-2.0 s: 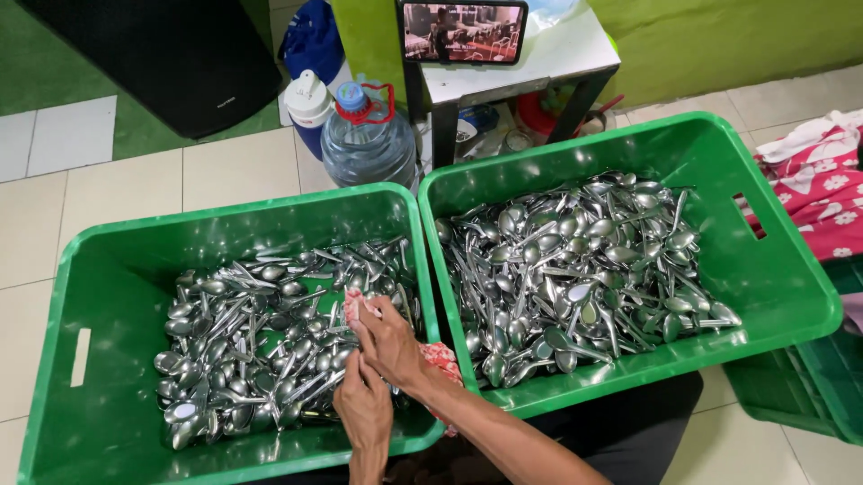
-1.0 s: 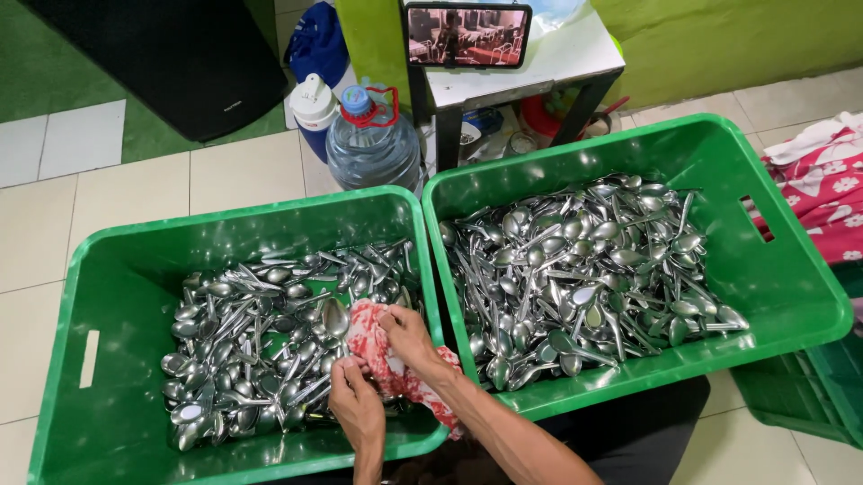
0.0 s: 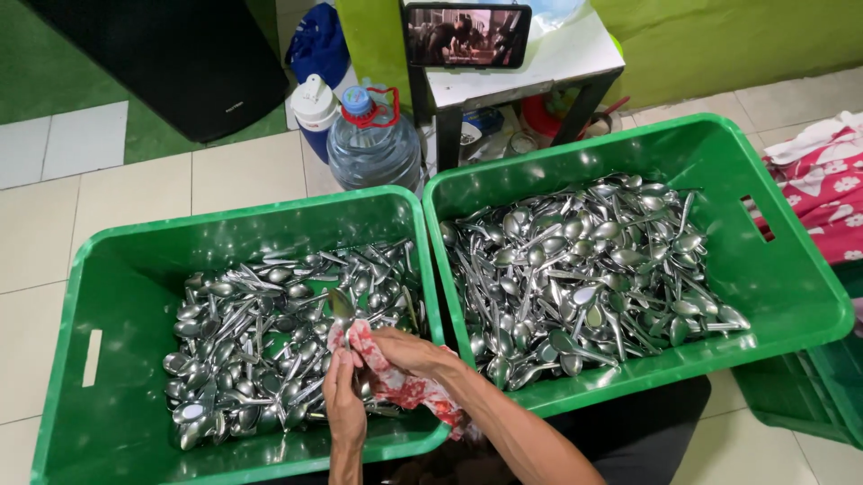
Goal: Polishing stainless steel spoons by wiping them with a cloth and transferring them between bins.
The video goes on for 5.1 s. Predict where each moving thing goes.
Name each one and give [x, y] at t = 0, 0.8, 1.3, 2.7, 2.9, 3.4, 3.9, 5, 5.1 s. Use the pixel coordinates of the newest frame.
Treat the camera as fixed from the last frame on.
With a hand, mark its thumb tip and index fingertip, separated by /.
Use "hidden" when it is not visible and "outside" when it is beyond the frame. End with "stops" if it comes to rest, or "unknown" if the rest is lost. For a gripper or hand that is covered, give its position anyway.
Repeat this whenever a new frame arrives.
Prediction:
red and white patterned cloth: [398, 379] [402, 372] [390, 370] [432, 358] [424, 356] [420, 360] [386, 353] [408, 384] [409, 396]
stainless steel spoon: [341, 314] [349, 310] [332, 310] [330, 292] [341, 300] [342, 298] [374, 293] [348, 313] [342, 317]
left hand: [345, 353]/[358, 372] [351, 355]/[366, 372] [338, 356]/[356, 367] [348, 343]/[362, 327] [353, 347]/[377, 363] [361, 345]/[376, 354] [389, 370]/[400, 375] [331, 327]/[346, 307] [341, 316]/[363, 309]
right hand: [357, 341]/[364, 364] [373, 335]/[375, 338] [369, 311]/[368, 347] [444, 349]/[433, 364] [431, 314]/[433, 328] [404, 327]/[394, 320] [388, 329]/[372, 330] [387, 327]/[378, 339] [376, 343]/[366, 354]

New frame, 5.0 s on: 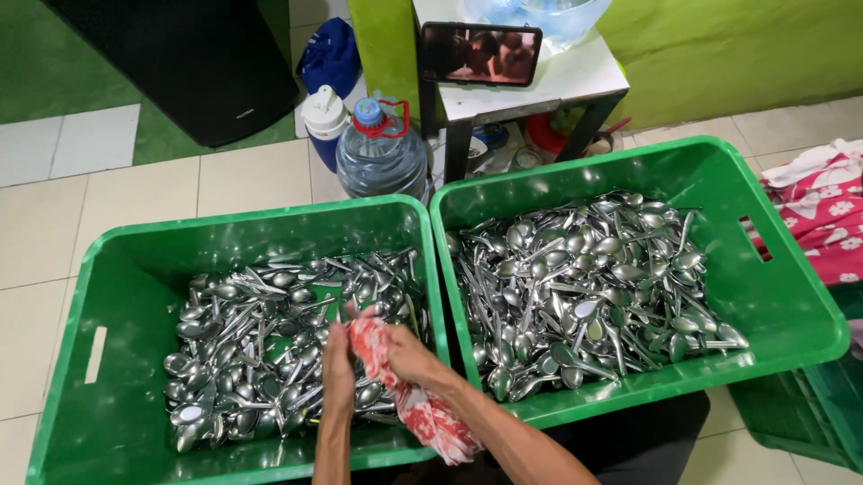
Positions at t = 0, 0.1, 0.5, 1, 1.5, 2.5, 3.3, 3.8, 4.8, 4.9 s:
red and white patterned cloth: [407, 391] [408, 403] [399, 414] [430, 416] [435, 421] [419, 417] [401, 421] [425, 427] [408, 415] [405, 418]
stainless steel spoon: [351, 318] [344, 321] [319, 332] [353, 378] [347, 365] [333, 338] [337, 350] [322, 346] [338, 332] [336, 349]
left hand: [334, 331]/[349, 312] [343, 320]/[365, 315] [303, 319]/[298, 296] [333, 325]/[351, 325] [334, 318]/[347, 304] [323, 320]/[323, 300] [318, 317]/[337, 304] [300, 313]/[322, 300] [319, 307]/[345, 306] [316, 309]/[339, 305]
right hand: [388, 333]/[379, 345] [377, 349]/[366, 359] [361, 371]/[361, 382] [373, 322]/[365, 307] [356, 357]/[338, 343] [372, 326]/[359, 314] [355, 366]/[352, 375] [374, 349]/[362, 350] [353, 362]/[361, 374] [357, 374]/[364, 384]

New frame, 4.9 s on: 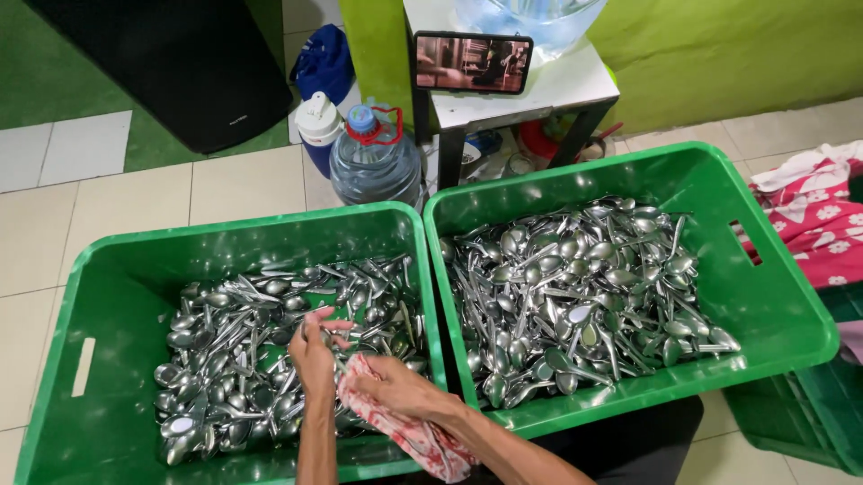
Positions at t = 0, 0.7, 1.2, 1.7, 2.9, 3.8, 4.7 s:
red and white patterned cloth: [402, 426] [424, 422] [424, 419] [422, 438] [428, 434] [415, 400] [420, 405]
stainless steel spoon: [332, 356] [360, 349] [366, 350] [326, 327] [259, 341] hidden hidden
left hand: [311, 316]/[334, 312] [352, 359]/[369, 372] [363, 372]/[371, 373] [318, 350]/[351, 330] [243, 326]/[245, 331] [521, 422]/[521, 430] [326, 284]/[331, 281]
right hand: [353, 381]/[359, 391] [365, 329]/[363, 326] [371, 320]/[363, 310] [352, 357]/[346, 337] [348, 376]/[357, 377] [345, 426]/[350, 422] [331, 419]/[340, 405]

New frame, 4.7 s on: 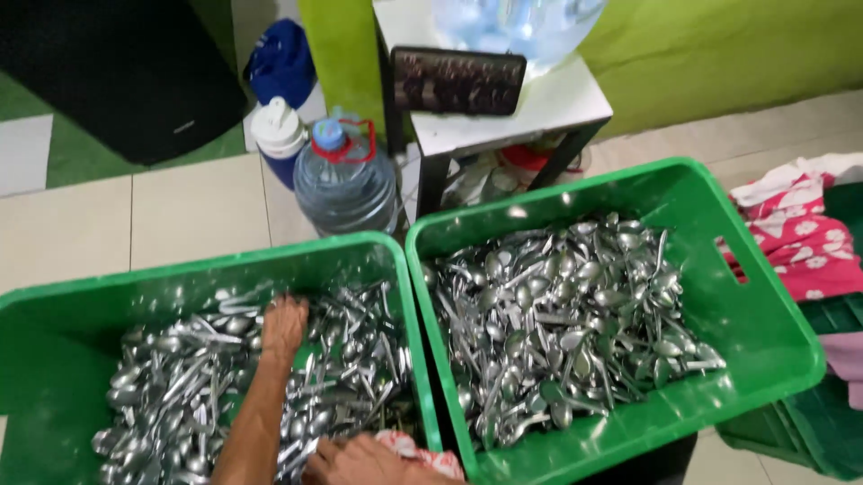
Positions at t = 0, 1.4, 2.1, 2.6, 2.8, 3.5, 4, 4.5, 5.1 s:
red and white patterned cloth: [411, 451] [406, 448] [420, 455] [418, 451] [420, 456] [409, 438] [423, 463] [426, 465] [404, 429]
stainless steel spoon: hidden [290, 361] [317, 387] [339, 382] [333, 388] [337, 398] [314, 392] [314, 388] [332, 365]
left hand: [296, 309]/[301, 305] [286, 405]/[302, 402] [319, 402]/[333, 410] [330, 403]/[347, 405] [327, 400]/[346, 396] [315, 409]/[334, 405] [313, 400]/[330, 405] [327, 412]/[328, 408] [327, 397]/[342, 403]
right hand: [312, 480]/[322, 459] [366, 336]/[364, 341] [322, 364]/[329, 360] [337, 348]/[344, 349] [326, 362]/[333, 354] [355, 333]/[351, 329] [325, 375]/[321, 363] [324, 384]/[321, 374] [353, 337]/[342, 345]

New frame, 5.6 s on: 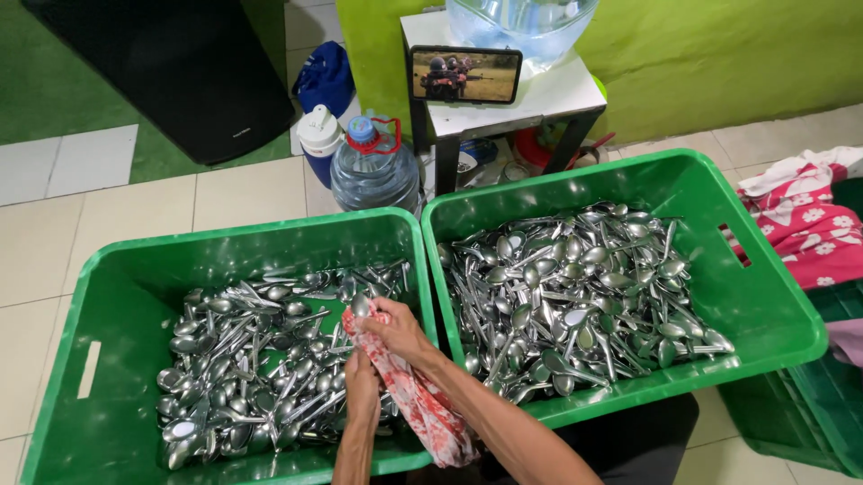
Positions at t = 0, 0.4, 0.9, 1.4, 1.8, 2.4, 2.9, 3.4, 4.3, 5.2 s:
red and white patterned cloth: [415, 391] [423, 398] [416, 420] [423, 418] [424, 438] [420, 430] stops
stainless steel spoon: [360, 315] [371, 304] [343, 358] [340, 380] [335, 370] [329, 348] [339, 346] [309, 347] [348, 356] [359, 365]
left hand: [367, 346]/[380, 340] [400, 366]/[411, 373] [319, 334]/[341, 321] [322, 345]/[335, 325] [304, 349]/[324, 328] [310, 340]/[320, 330] [324, 337]/[334, 326] [304, 341]/[306, 331] [341, 381]/[354, 372] [362, 380]/[357, 368]
right hand: [356, 321]/[358, 316] [367, 307]/[375, 318] [342, 368]/[336, 360] [362, 330]/[360, 337] [342, 388]/[334, 379] [364, 350]/[358, 357] [349, 361]/[359, 374] [351, 374]/[368, 381] [362, 337]/[362, 324] [362, 337]/[365, 355]

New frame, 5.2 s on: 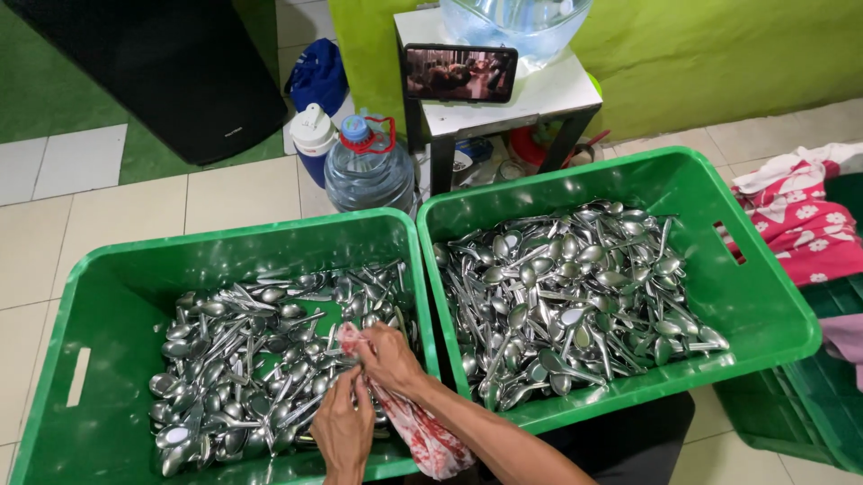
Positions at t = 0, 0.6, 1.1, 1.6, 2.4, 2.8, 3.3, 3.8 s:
red and white patterned cloth: [418, 424] [426, 434] [428, 445] [413, 434] [424, 443] [404, 412] [404, 407] [396, 413]
stainless steel spoon: [356, 366] [359, 350] [347, 346] [336, 342] [435, 262] hidden hidden hidden
left hand: [359, 382]/[355, 370] [353, 352]/[350, 337] [324, 350]/[333, 336] [315, 333]/[335, 332] [362, 286]/[349, 264] [331, 371]/[365, 352] unknown
right hand: [359, 338]/[362, 357] [369, 321]/[367, 319] [344, 377]/[336, 375] [344, 357]/[344, 372] [351, 389]/[352, 396] [378, 358]/[370, 360] [414, 324]/[395, 318] [433, 405]/[424, 410]

